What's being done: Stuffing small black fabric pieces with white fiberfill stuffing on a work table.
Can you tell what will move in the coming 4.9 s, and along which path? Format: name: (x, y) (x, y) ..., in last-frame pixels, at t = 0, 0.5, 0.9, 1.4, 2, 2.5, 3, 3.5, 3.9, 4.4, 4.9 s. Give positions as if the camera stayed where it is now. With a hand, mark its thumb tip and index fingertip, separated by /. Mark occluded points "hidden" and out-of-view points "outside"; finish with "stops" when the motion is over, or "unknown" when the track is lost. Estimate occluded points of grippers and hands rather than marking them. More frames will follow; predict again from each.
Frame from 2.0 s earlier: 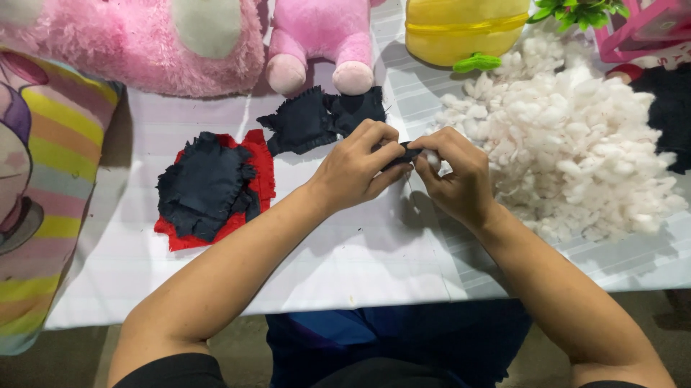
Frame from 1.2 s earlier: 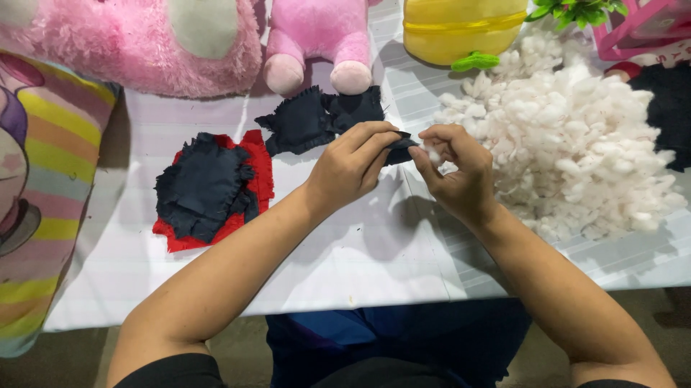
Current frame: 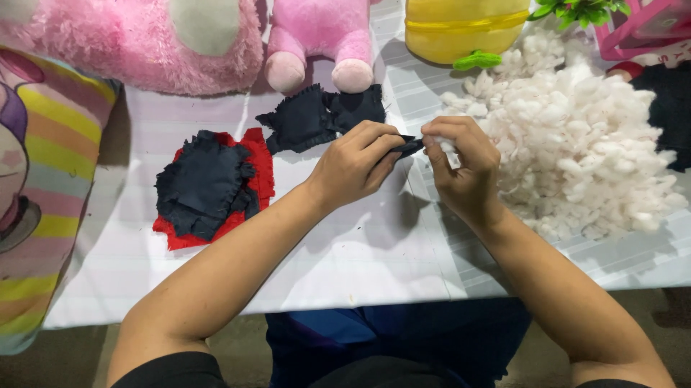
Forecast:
small tuft of white fiberfill: (445, 148) (445, 150) (447, 153) (445, 154) (446, 158) (461, 164) (456, 157) (451, 158) (450, 158) (454, 156) (443, 142)
right hand: (428, 131)/(423, 130) (427, 133)/(423, 132) (426, 135)/(420, 136) (423, 138)/(417, 139) (416, 142)/(420, 150) (438, 157)/(451, 173) (436, 137)/(448, 160) (423, 141)/(442, 157) (421, 141)/(437, 158) (427, 137)/(453, 160) (431, 138)/(435, 143)

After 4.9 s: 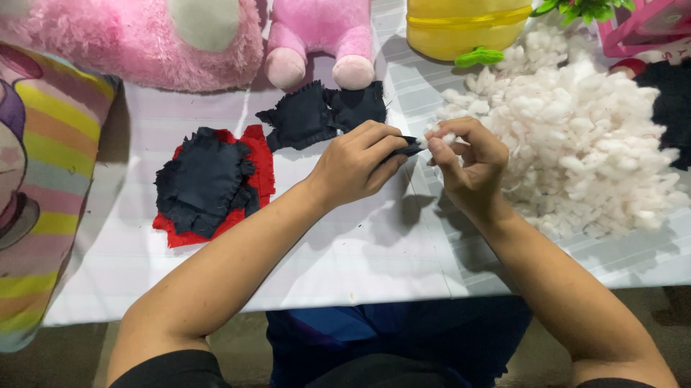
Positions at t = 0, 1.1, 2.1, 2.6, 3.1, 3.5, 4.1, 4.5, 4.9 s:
small black fabric pouch: (408, 148) (404, 151) (401, 155) (398, 164) (398, 166) (396, 164) (396, 169) stops
small tuft of white fiberfill: (444, 139) (424, 144) (420, 153) stops
left hand: (404, 154)/(406, 146) (405, 152)/(411, 143) (407, 153)/(395, 155) (405, 153)/(399, 151) (406, 157)/(397, 151) (403, 150)/(402, 142) (404, 155)/(407, 142) (403, 156)/(396, 152) (405, 157)/(395, 158)
right hand: (432, 135)/(436, 140) (418, 138)/(417, 134) (414, 150)/(408, 144) (418, 148)/(408, 148) (414, 147)/(406, 150) stops

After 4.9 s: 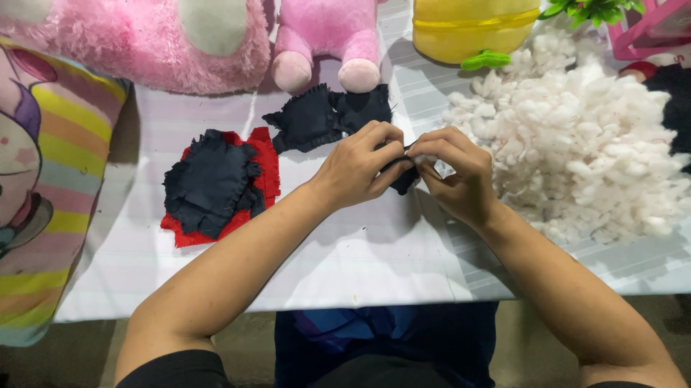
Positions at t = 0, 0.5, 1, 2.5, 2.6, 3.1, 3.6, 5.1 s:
small black fabric pouch: (403, 174) (402, 172) (406, 171) (399, 160) (399, 154) (408, 152) (409, 156) (408, 147)
small tuft of white fiberfill: (424, 160) (424, 160) (429, 159) (427, 161) (427, 160) (425, 150) (430, 143) (403, 154)
left hand: (410, 160)/(399, 161) (412, 159)/(397, 162) (405, 156)/(409, 154) (413, 164)/(406, 160) (409, 157)/(409, 151) (408, 157)/(409, 155) (411, 163)/(408, 160) (400, 149)/(411, 148)
right hand: (417, 153)/(409, 156) (417, 153)/(408, 156) (422, 150)/(412, 153) (419, 151)/(412, 155) (420, 151)/(413, 155) (428, 144)/(412, 138) (441, 143)/(421, 121) (413, 157)/(408, 155)

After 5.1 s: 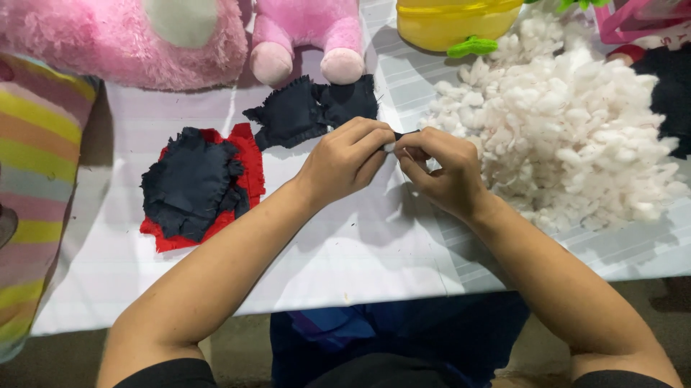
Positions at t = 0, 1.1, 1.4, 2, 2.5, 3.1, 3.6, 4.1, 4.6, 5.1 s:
small black fabric pouch: (395, 140) (394, 136) (392, 133) (396, 151) (393, 156) (382, 149) (387, 148) (395, 152) (399, 142) (401, 145)
clump of white fiberfill: hidden hidden hidden hidden hidden hidden hidden (450, 97) (437, 121) (432, 114)
left hand: (387, 143)/(398, 141) (395, 144)/(386, 148) (396, 141)/(386, 141) (403, 163)/(389, 162) (400, 159)/(385, 163) (394, 151)/(399, 138) (398, 147)/(406, 141) (402, 154)/(405, 146) (396, 152)/(391, 149) (400, 156)/(395, 148)
right hand: (401, 150)/(396, 149) (405, 142)/(408, 136) (406, 137)/(418, 143) (412, 133)/(435, 132) (399, 158)/(409, 147) (399, 146)/(398, 147) (400, 145)/(395, 142) (404, 148)/(404, 146) (428, 132)/(424, 103) (432, 122)/(439, 88)

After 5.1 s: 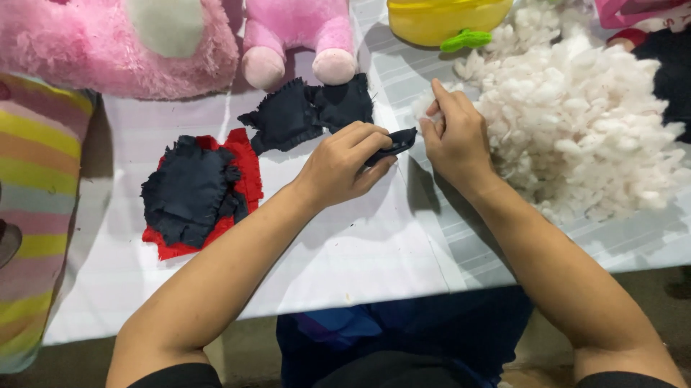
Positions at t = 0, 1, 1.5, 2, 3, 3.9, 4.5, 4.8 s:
small black fabric pouch: (395, 143) (392, 138) (383, 148) (383, 145) (384, 151) (389, 153) (388, 145) (386, 135)
clump of white fiberfill: (428, 110) (441, 133) (414, 144) (416, 150) (419, 150) (422, 154) stops
left hand: (394, 155)/(390, 147) (384, 147)/(385, 143) (384, 149)/(387, 144) (383, 146)/(384, 144) (389, 153)/(396, 143) (390, 150)/(381, 154) (386, 150)/(379, 153) (383, 140)/(386, 135)
right hand: (428, 118)/(433, 83) (422, 118)/(422, 122) (395, 140)/(396, 138) (399, 148)/(392, 144) (403, 148)/(397, 142) (397, 146)/(392, 141) (431, 106)/(425, 110) (435, 134)/(415, 99)

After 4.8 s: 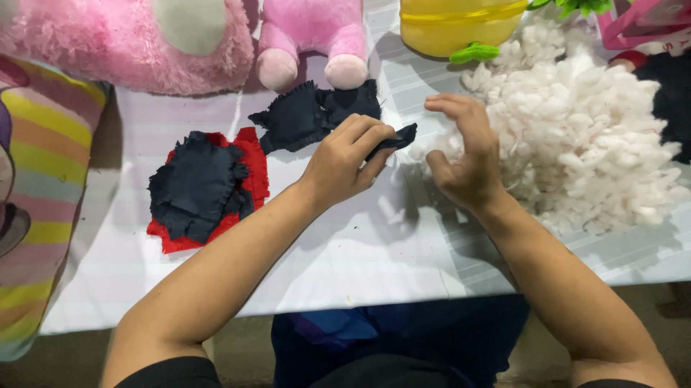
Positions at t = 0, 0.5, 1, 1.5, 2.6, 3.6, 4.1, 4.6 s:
small black fabric pouch: (395, 140) (398, 146) (399, 143) (393, 155) (399, 147) (391, 132) (386, 142) (386, 147)
clump of white fiberfill: (424, 162) (424, 162) (424, 162) (424, 162) (424, 162) (424, 162) (425, 170) (425, 178)
left hand: (392, 145)/(395, 140) (401, 153)/(403, 136) (388, 139)/(389, 126) (380, 131)/(390, 132) (403, 156)/(412, 142) (389, 129)/(381, 130) (385, 133)/(378, 132) (386, 131)/(371, 136)
right hand: (443, 141)/(426, 106) (415, 143)/(417, 142) (413, 150)/(402, 140) (405, 160)/(391, 149) (398, 159)/(403, 152) (415, 150)/(423, 144) (417, 169)/(406, 165) (429, 187)/(404, 180)

